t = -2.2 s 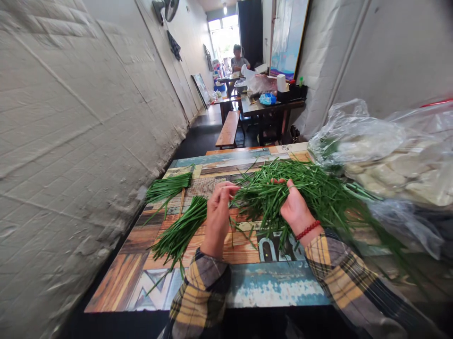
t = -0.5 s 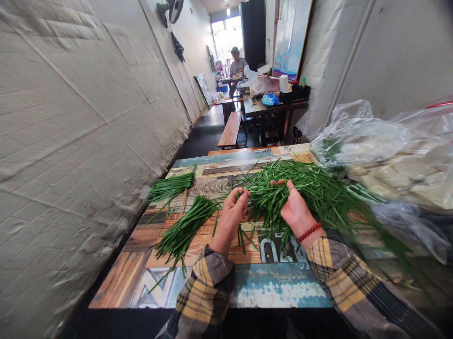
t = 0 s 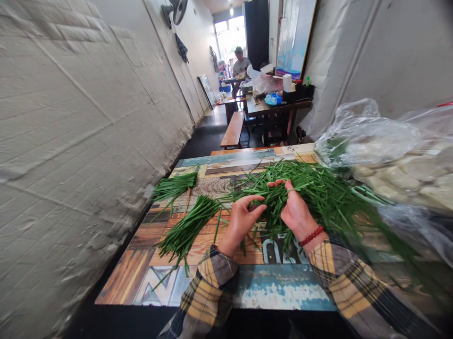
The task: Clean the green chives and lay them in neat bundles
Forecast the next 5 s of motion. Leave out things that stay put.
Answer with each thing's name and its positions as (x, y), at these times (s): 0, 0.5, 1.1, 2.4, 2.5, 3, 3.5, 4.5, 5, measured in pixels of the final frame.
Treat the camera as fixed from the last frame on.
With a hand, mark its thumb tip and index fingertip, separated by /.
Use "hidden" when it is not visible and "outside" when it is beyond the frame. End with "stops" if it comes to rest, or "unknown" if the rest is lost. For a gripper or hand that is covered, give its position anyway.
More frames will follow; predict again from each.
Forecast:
small aligned bunch of green chives: (246, 221) (242, 218) (232, 216) (237, 215) (236, 213) (248, 213) (245, 209) stops
loose handful of green chives: (275, 195) (275, 196) (279, 195) (285, 193) (286, 192) (283, 191) (286, 191) (287, 188) (289, 173)
left hand: (264, 206)/(265, 201) (253, 198)/(253, 201) (234, 193)/(233, 196) (249, 196)/(248, 203) (247, 195)/(247, 202) (264, 204)/(264, 205) (259, 201)/(258, 209) (257, 200)/(253, 209) (257, 201)/(257, 204)
right hand: (286, 181)/(278, 184) (288, 180)/(281, 184) (294, 181)/(288, 182) (300, 179)/(290, 178) (302, 179)/(292, 177) (298, 178)/(284, 173) (301, 175)/(289, 174) (303, 172)/(291, 170) unknown

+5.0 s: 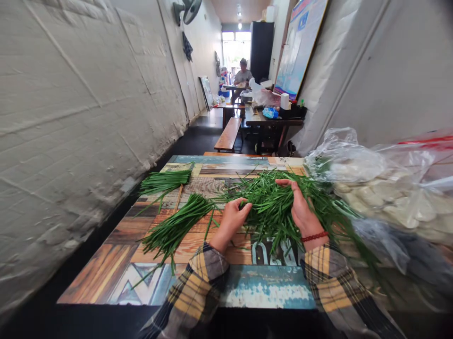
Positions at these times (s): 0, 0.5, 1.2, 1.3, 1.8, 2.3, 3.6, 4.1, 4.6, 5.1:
small aligned bunch of green chives: (241, 211) (236, 205) (231, 206) (233, 208) (239, 214) (233, 208) (230, 210) (235, 214) (235, 214) (242, 215)
loose handful of green chives: (286, 180) (294, 160) (283, 163) (281, 163) (260, 178) (256, 182) (301, 177) hidden hidden hidden
left hand: (252, 204)/(251, 207) (243, 196)/(244, 193) (237, 195)/(244, 200) (239, 196)/(246, 204) (257, 209)/(255, 199) (247, 201)/(242, 191) (232, 190)/(233, 192) (243, 193)/(242, 197) (241, 193)/(245, 193) (254, 206)/(254, 197)

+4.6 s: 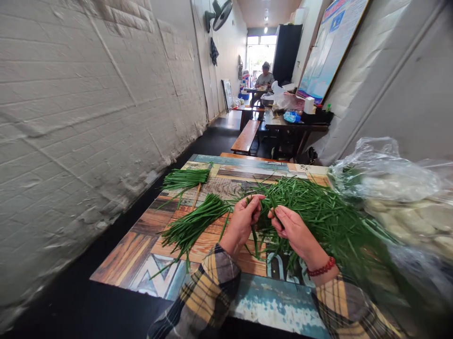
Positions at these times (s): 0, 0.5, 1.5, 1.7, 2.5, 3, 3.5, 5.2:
small aligned bunch of green chives: (253, 218) (260, 221) (262, 218) (264, 220) (239, 213) (237, 215) (240, 217) (241, 217)
loose handful of green chives: hidden hidden hidden hidden hidden hidden (312, 224) (329, 199)
left hand: (261, 198)/(264, 198) (273, 213)/(274, 203) (262, 199)/(262, 206) (271, 202)/(275, 205) (238, 185)/(235, 195) (240, 188)/(236, 198) (241, 189)/(242, 197) (242, 190)/(243, 196)
right hand: (275, 208)/(269, 218) (276, 206)/(270, 213) (270, 209)/(263, 217) (269, 207)/(264, 218) (252, 239)/(248, 229) (327, 224)/(319, 216) (319, 240)/(299, 223) (331, 192)/(330, 194)

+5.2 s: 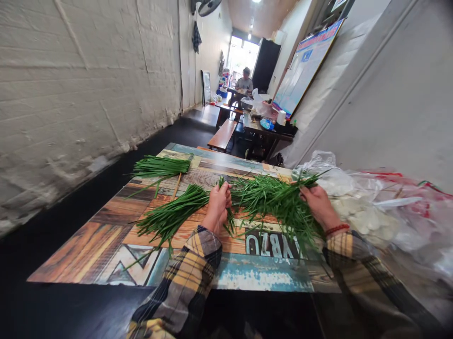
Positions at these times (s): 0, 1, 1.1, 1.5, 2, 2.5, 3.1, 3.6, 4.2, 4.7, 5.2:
small aligned bunch of green chives: (226, 205) (229, 207) (231, 209) (233, 210) (242, 210) (240, 209) (238, 205) (241, 210) (248, 213) (242, 208) (240, 206)
loose handful of green chives: (296, 191) (279, 174) (278, 173) (271, 183) (271, 187) (268, 190) (269, 190) (269, 189) (266, 190) stops
left hand: (230, 181)/(229, 187) (236, 185)/(235, 190) (239, 187)/(237, 190) (242, 190)/(239, 190) (250, 191)/(250, 188) (249, 190)/(247, 192) (244, 186)/(244, 190) (253, 193)/(246, 198) (265, 210)/(258, 202) (251, 192)/(247, 190) (250, 191)/(247, 188)
right hand: (298, 186)/(297, 188) (288, 169)/(291, 171) (287, 168)/(290, 170) (281, 181)/(284, 183) (277, 192)/(279, 192) (277, 193)/(279, 192) (278, 193)/(281, 192) (278, 193)/(280, 192) (273, 193)/(276, 192) (270, 192)/(271, 190) (268, 193)/(269, 191)

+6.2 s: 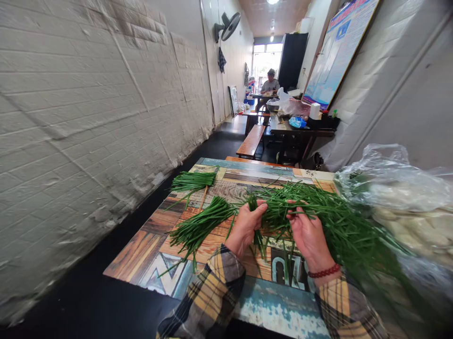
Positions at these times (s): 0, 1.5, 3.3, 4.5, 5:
small aligned bunch of green chives: (256, 224) (253, 220) (250, 217) (252, 215) (259, 227)
left hand: (268, 204)/(264, 204) (260, 200)/(259, 199) (255, 195)/(254, 199) (251, 199)/(252, 200) (275, 209)/(275, 208)

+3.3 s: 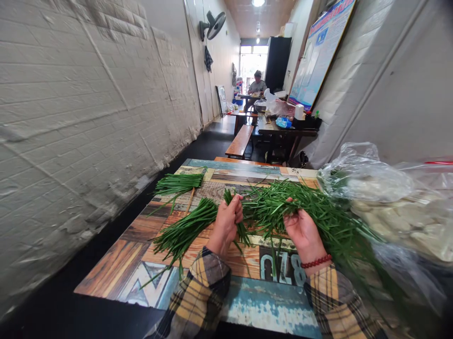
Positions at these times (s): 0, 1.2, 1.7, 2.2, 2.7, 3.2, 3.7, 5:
small aligned bunch of green chives: (237, 218) (240, 216) (246, 228) (246, 229) (246, 229) (238, 218) (241, 226) (243, 226)
loose handful of green chives: hidden (281, 210) (274, 212) (270, 214) (269, 215) (274, 210) stops
left hand: (242, 195)/(241, 200) (238, 199)/(239, 201) (261, 209)/(262, 208) (262, 210)/(262, 207) (261, 210)/(260, 208) (239, 196)/(239, 201) (252, 204)/(248, 208) (253, 202)/(252, 204)

